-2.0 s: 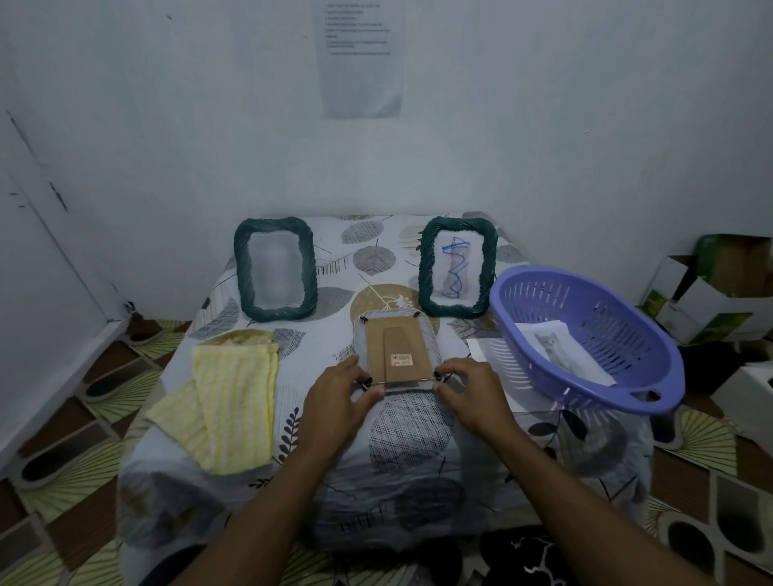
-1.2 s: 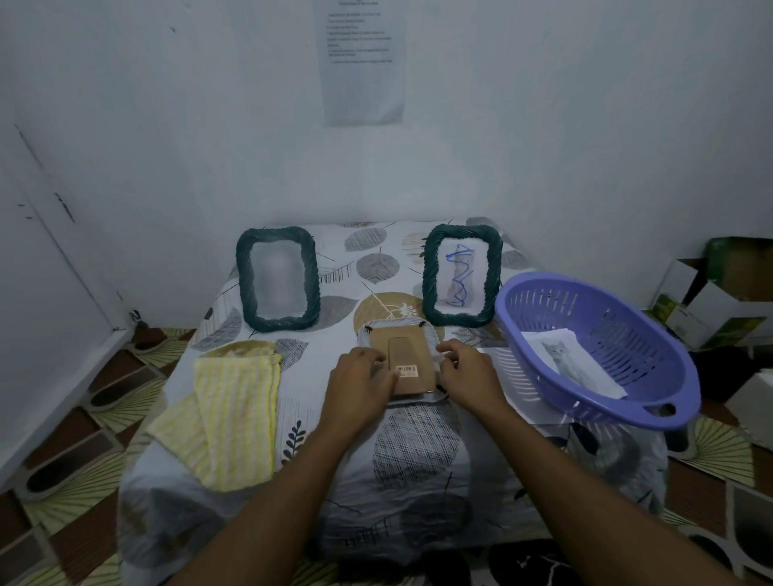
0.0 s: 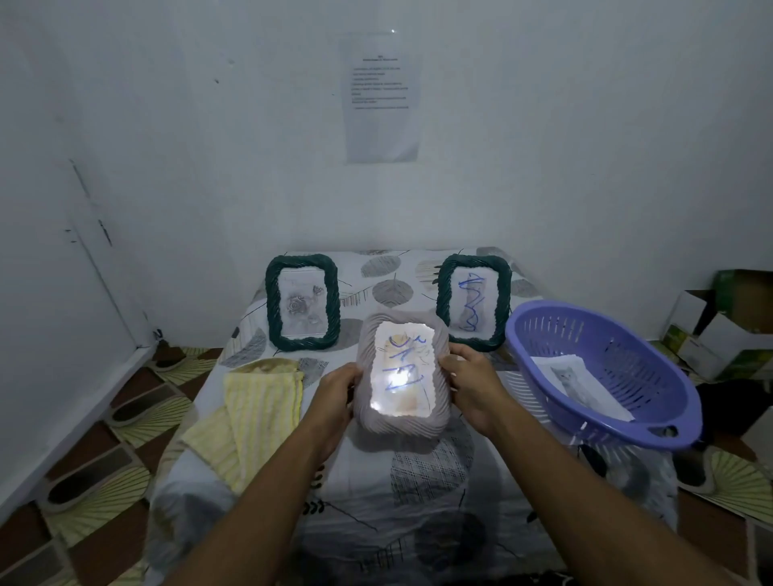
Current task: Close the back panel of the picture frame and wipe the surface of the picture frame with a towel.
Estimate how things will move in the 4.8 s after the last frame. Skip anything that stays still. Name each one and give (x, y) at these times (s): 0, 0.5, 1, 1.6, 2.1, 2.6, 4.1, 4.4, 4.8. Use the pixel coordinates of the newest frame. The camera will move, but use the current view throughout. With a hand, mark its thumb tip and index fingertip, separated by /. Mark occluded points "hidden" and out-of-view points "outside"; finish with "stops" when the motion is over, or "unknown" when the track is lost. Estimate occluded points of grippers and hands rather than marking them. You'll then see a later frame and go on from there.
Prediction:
gray picture frame: (402, 373) (394, 383) (396, 386) (423, 391) (436, 390) (442, 396) (419, 362) (422, 360) (423, 372)
yellow striped towel: (251, 420) (248, 427) (253, 425) (326, 399) (334, 390) (346, 393) (342, 401) (347, 402) (350, 419)
left hand: (363, 374)/(374, 375) (278, 394)/(277, 392) (281, 380)/(282, 373) (402, 383)/(400, 346) (421, 391)/(425, 351) (421, 402)/(438, 367) (414, 419)/(428, 381) (420, 421)/(439, 386) (387, 384)/(394, 344)
right hand: (439, 361)/(432, 350) (428, 367)/(423, 354) (429, 368)/(422, 356) (439, 373)/(426, 362) (443, 362)/(429, 352) (448, 364)/(433, 355) (454, 351)/(436, 346) (459, 350)/(441, 346) (464, 349)/(446, 343)

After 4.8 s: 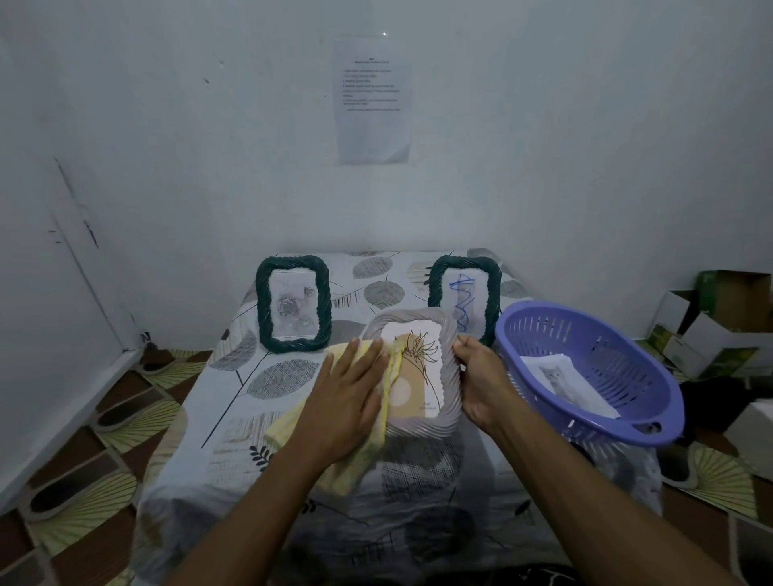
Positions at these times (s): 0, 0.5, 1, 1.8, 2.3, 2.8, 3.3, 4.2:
gray picture frame: (413, 372) (408, 369) (413, 377) (408, 383) (417, 381) (365, 387) (352, 373) (389, 316)
yellow striped towel: (341, 420) (337, 410) (343, 407) (338, 413) (326, 431) (267, 431) (247, 415) (247, 415)
left hand: (377, 385)/(384, 345) (387, 383)/(381, 339) (391, 376)/(391, 335) (371, 379)/(363, 338) (352, 409)/(342, 380) (291, 408)/(286, 380) (325, 348)/(344, 363) (356, 313)/(371, 311)
right hand: (453, 349)/(435, 343) (448, 342)/(430, 341) (439, 349)/(421, 349) (449, 356)/(434, 365) (466, 356)/(449, 359) (426, 358)/(407, 356) (417, 344)/(398, 345) (431, 337)/(418, 340)

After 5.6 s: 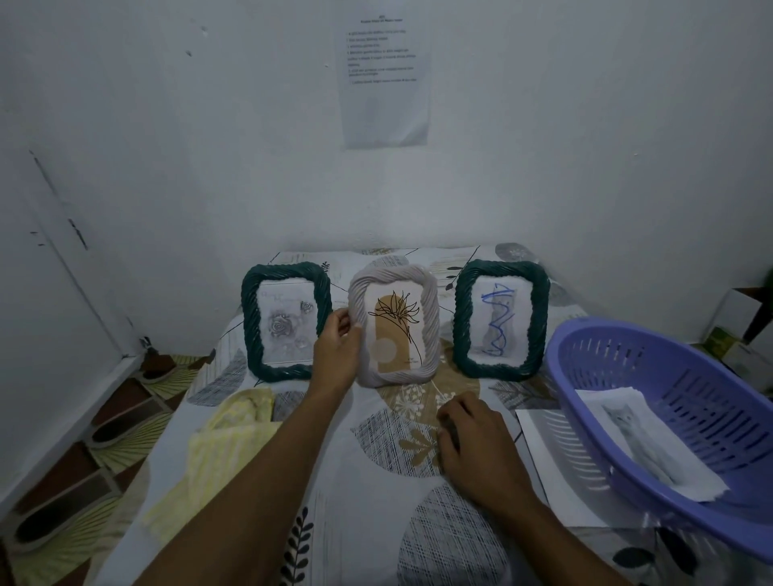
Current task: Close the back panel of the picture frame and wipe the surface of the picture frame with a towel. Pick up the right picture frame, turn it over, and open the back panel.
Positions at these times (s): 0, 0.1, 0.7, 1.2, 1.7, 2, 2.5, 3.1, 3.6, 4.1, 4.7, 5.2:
green picture frame with blue scribble: (501, 320) (501, 320) (501, 320) (497, 319) (501, 298) (503, 302) (440, 416) (422, 419) (423, 484) (413, 505) (420, 501) (423, 460)
brown cardboard back panel: hidden hidden hidden hidden hidden hidden hidden (418, 420) (421, 487) (412, 509) (420, 506) (422, 462)
left hand: (356, 324)/(356, 311) (357, 344)/(345, 323) (379, 434)/(359, 393) (377, 431)/(360, 393) (378, 431)/(362, 394) (379, 415)/(371, 398) (381, 413)/(386, 405) (401, 414)/(391, 391) (366, 414)/(352, 393) (357, 418)/(364, 419) (359, 417)/(369, 408) (359, 442)/(362, 423)
right hand: (442, 426)/(441, 423) (442, 426)/(441, 424) (440, 428)/(440, 423) (519, 275)/(520, 256) (533, 262)/(530, 248) (546, 254)/(543, 232) (486, 356)/(476, 336) (452, 354)/(445, 363) (469, 400)/(455, 386) (448, 419)/(454, 414) (471, 419)/(461, 408) (483, 393)/(474, 395)

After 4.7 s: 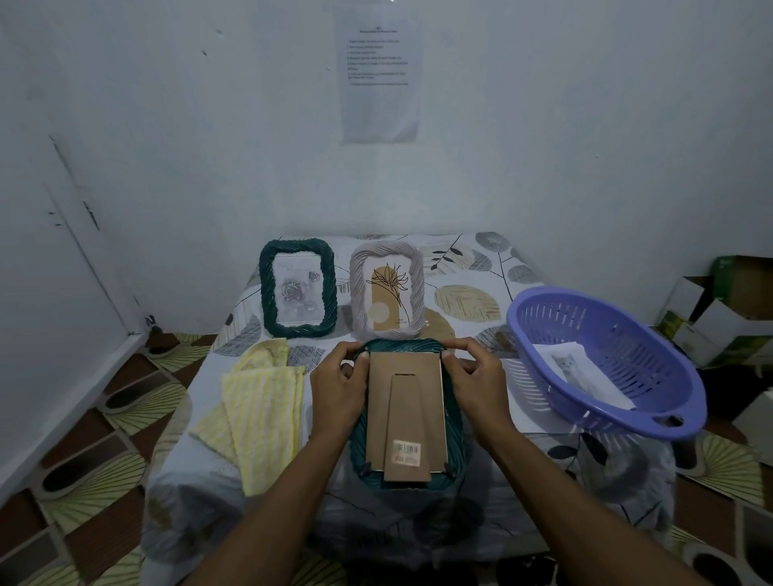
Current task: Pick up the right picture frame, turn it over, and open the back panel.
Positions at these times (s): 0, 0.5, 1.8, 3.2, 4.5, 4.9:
green picture frame with blue scribble: (407, 413) (409, 388) (410, 362) (432, 393) stops
brown cardboard back panel: (407, 413) (410, 386) (409, 361) (431, 391) (340, 391) (330, 399)
left hand: (361, 351)/(369, 345) (361, 372)/(363, 357) (371, 393)/(362, 342) (419, 395)/(415, 382) (309, 383)/(312, 369) (302, 388)/(301, 376)
right hand: (446, 352)/(438, 343) (456, 335)/(450, 338) (451, 401)/(451, 344) (475, 385)/(461, 378) (460, 396)/(454, 379) (456, 396)/(453, 377)

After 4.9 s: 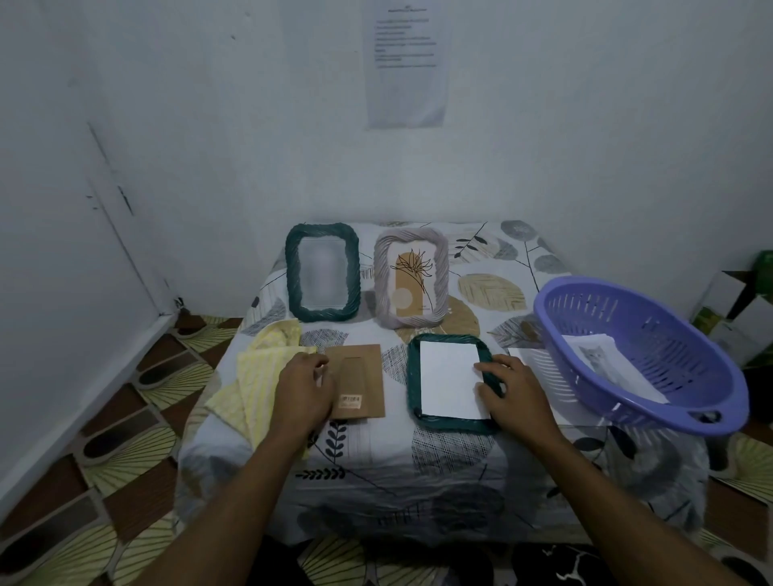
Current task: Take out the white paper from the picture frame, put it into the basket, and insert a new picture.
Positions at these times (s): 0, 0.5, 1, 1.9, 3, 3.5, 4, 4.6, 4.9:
white paper sheet: (451, 379) (451, 379) (446, 382) (446, 361) (567, 377) (554, 391) stops
paper with gray printed picture: (610, 367) (610, 367) (610, 367) (610, 367) (610, 367) (610, 367) (576, 353) (600, 367) (600, 333)
left hand: (327, 370)/(326, 358) (355, 377)/(350, 360) (440, 383)/(422, 363) (420, 351)/(421, 333) (535, 376)/(530, 363) (545, 327)/(539, 319) (563, 337)/(545, 313) (564, 335)/(545, 311) (550, 315)/(536, 298)
right hand: (479, 383)/(477, 365) (477, 384)/(474, 366) (482, 384)/(480, 365) (486, 349)/(479, 332) (562, 336)/(567, 315) (587, 324)/(580, 326) (563, 363)/(584, 351) (579, 340)/(600, 355) (598, 305)/(599, 315)

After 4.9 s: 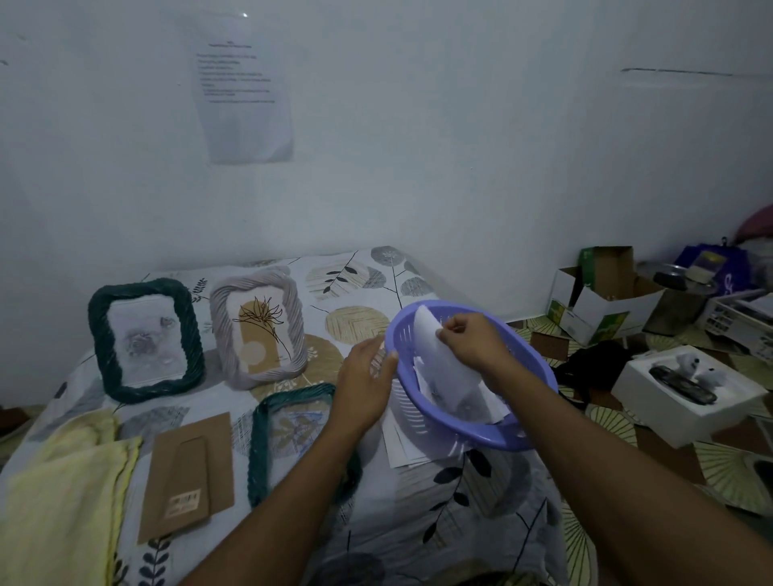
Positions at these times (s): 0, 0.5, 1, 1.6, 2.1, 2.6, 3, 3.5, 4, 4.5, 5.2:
green picture frame with blue scribble: (297, 440) (297, 440) (296, 451) (296, 450) (295, 450) (297, 452) (295, 452) (292, 453) (295, 453) (304, 479) (304, 479)
brown cardboard back panel: (187, 475) (187, 475) (187, 475) (187, 475) (187, 475) (187, 475) (187, 475) (209, 463) (229, 429) (310, 420) (312, 440)
paper with gray printed picture: (443, 358) (322, 381) (285, 451) (276, 453) (268, 457) (262, 462) (253, 466) (234, 494) (234, 494) (234, 494) hidden
left hand: (393, 350)/(383, 333) (301, 380)/(291, 356) (272, 433)/(276, 420) (279, 441)/(274, 419) (273, 445)/(275, 422) (274, 446)/(274, 422) (273, 444)/(272, 422) (208, 446)/(185, 431) (230, 420)/(204, 416) (302, 395)/(291, 399) (279, 432)/(283, 412)
right hand: (439, 330)/(442, 340) (354, 346)/(355, 345) (315, 425)/(323, 411) (324, 429)/(330, 408) (324, 431)/(330, 410) (324, 432)/(330, 412) (323, 432)/(329, 411) (326, 422)/(326, 403) (326, 418)/(328, 401) (330, 396)/(334, 378) (335, 418)/(336, 395)

